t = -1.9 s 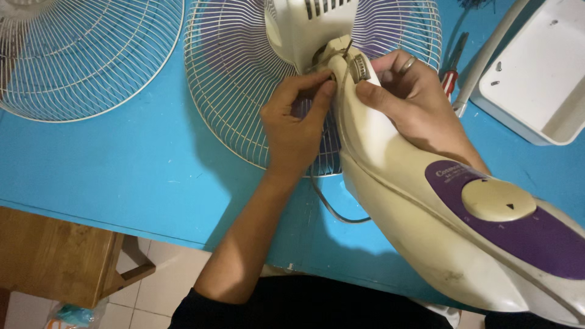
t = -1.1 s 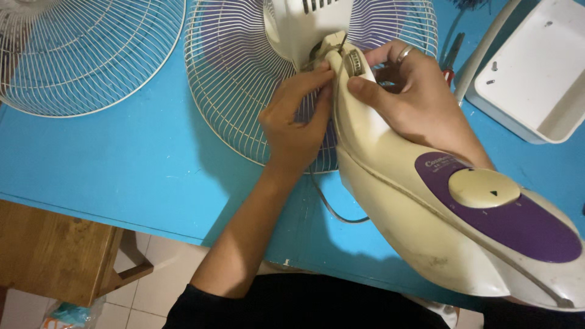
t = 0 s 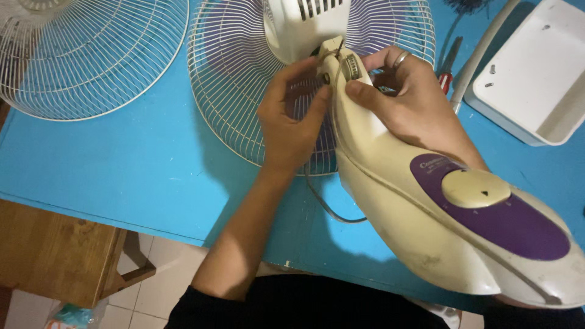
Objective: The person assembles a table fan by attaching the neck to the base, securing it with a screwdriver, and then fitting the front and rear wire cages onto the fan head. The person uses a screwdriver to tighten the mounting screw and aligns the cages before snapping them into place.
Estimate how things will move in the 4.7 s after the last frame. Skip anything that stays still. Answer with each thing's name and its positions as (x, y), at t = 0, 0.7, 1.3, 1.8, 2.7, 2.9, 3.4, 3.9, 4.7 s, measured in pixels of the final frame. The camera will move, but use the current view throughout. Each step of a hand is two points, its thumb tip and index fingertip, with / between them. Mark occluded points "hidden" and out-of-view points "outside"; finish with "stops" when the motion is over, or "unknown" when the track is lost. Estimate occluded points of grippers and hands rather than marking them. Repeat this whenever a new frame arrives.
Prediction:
cream and purple table fan: (361, 111) (357, 113) (361, 113) (359, 101) (350, 96) (350, 93) (338, 98) (325, 106) (326, 107)
screwdriver with red and white striped handle: (446, 76) (446, 76) (446, 76) (446, 76) (496, 37) (495, 15) (386, 61) (418, 49) (433, 35)
left hand: (323, 90)/(311, 68) (324, 82)/(316, 69) (325, 81)/(323, 71) (322, 80)/(323, 68) (320, 77)/(318, 67) (321, 76)/(317, 65) (312, 81)/(310, 73) (298, 90)/(299, 84) (311, 82)/(298, 82)
right hand: (348, 85)/(353, 74) (348, 85)/(353, 75) (351, 85)/(354, 74) (405, 79)/(412, 75) (528, 75)/(495, 81) (528, 78)/(505, 57) (392, 77)/(375, 69) (427, 66)/(412, 47) (422, 60)/(408, 38)

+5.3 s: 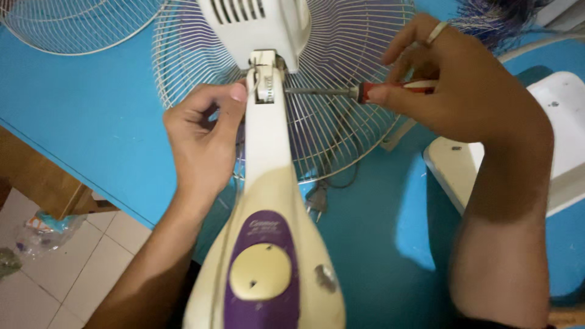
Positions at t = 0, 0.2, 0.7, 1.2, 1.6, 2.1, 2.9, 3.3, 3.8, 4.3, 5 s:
cream and purple table fan: (267, 123) (263, 124) (269, 124) (271, 117) (276, 121) (276, 117) (279, 117) (274, 118) (271, 122) stops
screwdriver with red and white striped handle: (362, 92) (326, 112) (314, 120) (320, 115) (327, 122) (324, 114) (336, 108) (317, 111) (312, 117) (314, 124) (306, 127)
left hand: (242, 87)/(245, 87) (238, 99)/(240, 87) (242, 98)/(246, 89) (247, 95)/(250, 87) (252, 98)/(252, 89) (252, 96)/(254, 85) (255, 96)/(256, 84) (248, 104)/(250, 88) (262, 135)/(248, 92) (266, 138)/(251, 93) (266, 137)/(254, 95)
right hand: (375, 96)/(388, 60) (380, 103)/(390, 80) (387, 112)/(388, 90) (378, 101)/(395, 71) (373, 113)/(384, 85) (366, 110)/(371, 82) (364, 108)/(383, 81) (361, 92)/(368, 76) (363, 89)/(370, 76) (360, 98)/(366, 81) (356, 100)/(373, 78)

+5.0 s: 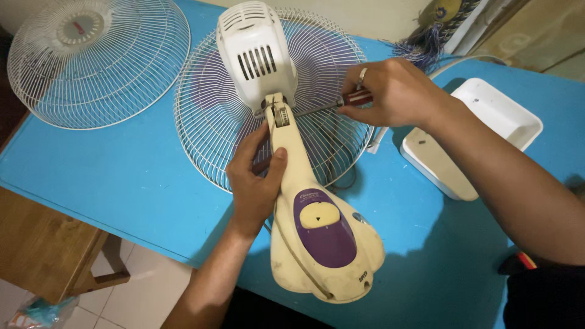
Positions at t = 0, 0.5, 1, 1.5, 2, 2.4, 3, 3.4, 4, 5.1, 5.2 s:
screwdriver with red and white striped handle: (342, 101) (342, 106) (340, 107) (337, 106) (329, 107) (330, 109) (328, 112) (337, 113) (326, 114) (325, 110) (325, 109)
left hand: (283, 148)/(268, 120) (283, 150)/(267, 120) (281, 151)/(267, 121) (280, 150)/(264, 119) (281, 151)/(265, 119) (282, 151)/(264, 120) (278, 149)/(262, 117) (271, 146)/(261, 112) stops
right hand: (341, 113)/(350, 96) (342, 114)/(347, 102) (338, 112)/(343, 100) (332, 115)/(336, 101) (329, 115)/(327, 109) (330, 113)/(340, 103) (320, 115)/(333, 112) (332, 124)/(338, 108) (327, 117)/(332, 110) (333, 115)/(337, 112) (331, 114)/(337, 109)

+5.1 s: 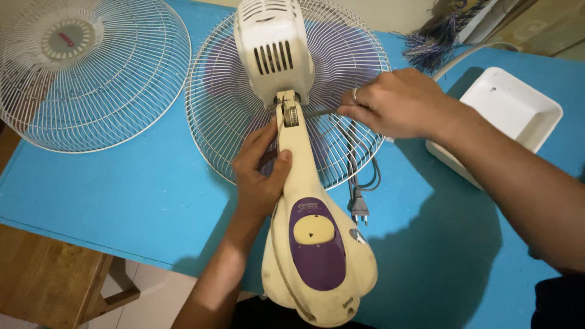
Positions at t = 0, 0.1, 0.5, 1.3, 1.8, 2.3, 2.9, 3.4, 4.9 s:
cream and purple table fan: (293, 139) (293, 139) (296, 138) (297, 139) (294, 135) (288, 135) (289, 137) (289, 131) (263, 139)
screwdriver with red and white striped handle: (338, 110) (338, 109) (342, 115) (340, 112) (357, 92) (327, 115) (331, 123) (333, 130) (418, 107)
left hand: (287, 151)/(275, 120) (286, 151)/(274, 119) (289, 150)/(274, 119) (290, 151)/(277, 119) (288, 148)/(276, 117) (282, 147)/(271, 115) (284, 149)/(272, 122) (305, 121)/(284, 110) (274, 154)/(258, 125)
right hand: (347, 115)/(349, 111) (345, 114)/(350, 108) (341, 118)/(345, 123) (345, 117)/(350, 110) (355, 97)/(357, 99) (297, 117)/(295, 112) (301, 122)/(298, 122) (305, 126)/(297, 118) (392, 89)/(392, 99)

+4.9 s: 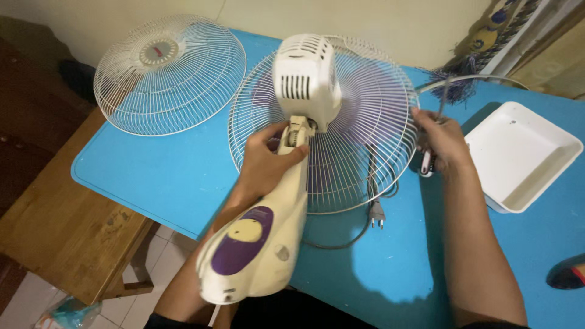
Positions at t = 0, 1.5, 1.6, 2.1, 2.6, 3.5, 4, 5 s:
cream and purple table fan: (297, 142) (336, 103) (337, 103) (332, 100) (331, 101) (337, 107) (333, 106) (334, 111)
screwdriver with red and white striped handle: (436, 128) (555, 48) (550, 55) (541, 71) (541, 188) outside (387, 140) (394, 135)
left hand: (306, 149)/(296, 126) (336, 127)/(317, 99) (335, 126)/(317, 102) (341, 127)/(314, 108) (341, 125)/(311, 115) (347, 129)/(315, 114) (345, 131)/(317, 113) (343, 132)/(318, 118)
right hand: (412, 110)/(412, 120) (487, 33)/(524, 15) (484, 44)/(525, 24) (497, 55)/(528, 29) (473, 136)/(484, 139) (394, 227)/(387, 208) (380, 147)/(371, 123) (394, 144)/(394, 131)

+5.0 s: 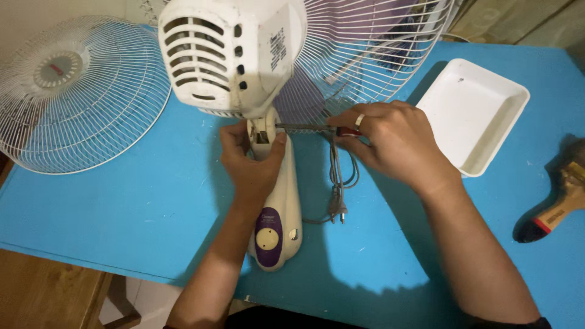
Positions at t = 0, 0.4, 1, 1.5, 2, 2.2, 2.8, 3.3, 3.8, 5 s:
screwdriver with red and white striped handle: (337, 131) (329, 129) (330, 109) (333, 119) (336, 125) (334, 116) (336, 118) (334, 120) (333, 122) (335, 125)
right hand: (339, 140)/(336, 125) (335, 139)/(331, 123) (335, 119)/(338, 99) (331, 136)/(343, 111) (346, 133)/(345, 117) (348, 120)/(335, 101) (345, 123)/(349, 108) (341, 128)/(351, 115) (342, 124)/(351, 112) (339, 137)/(343, 116)

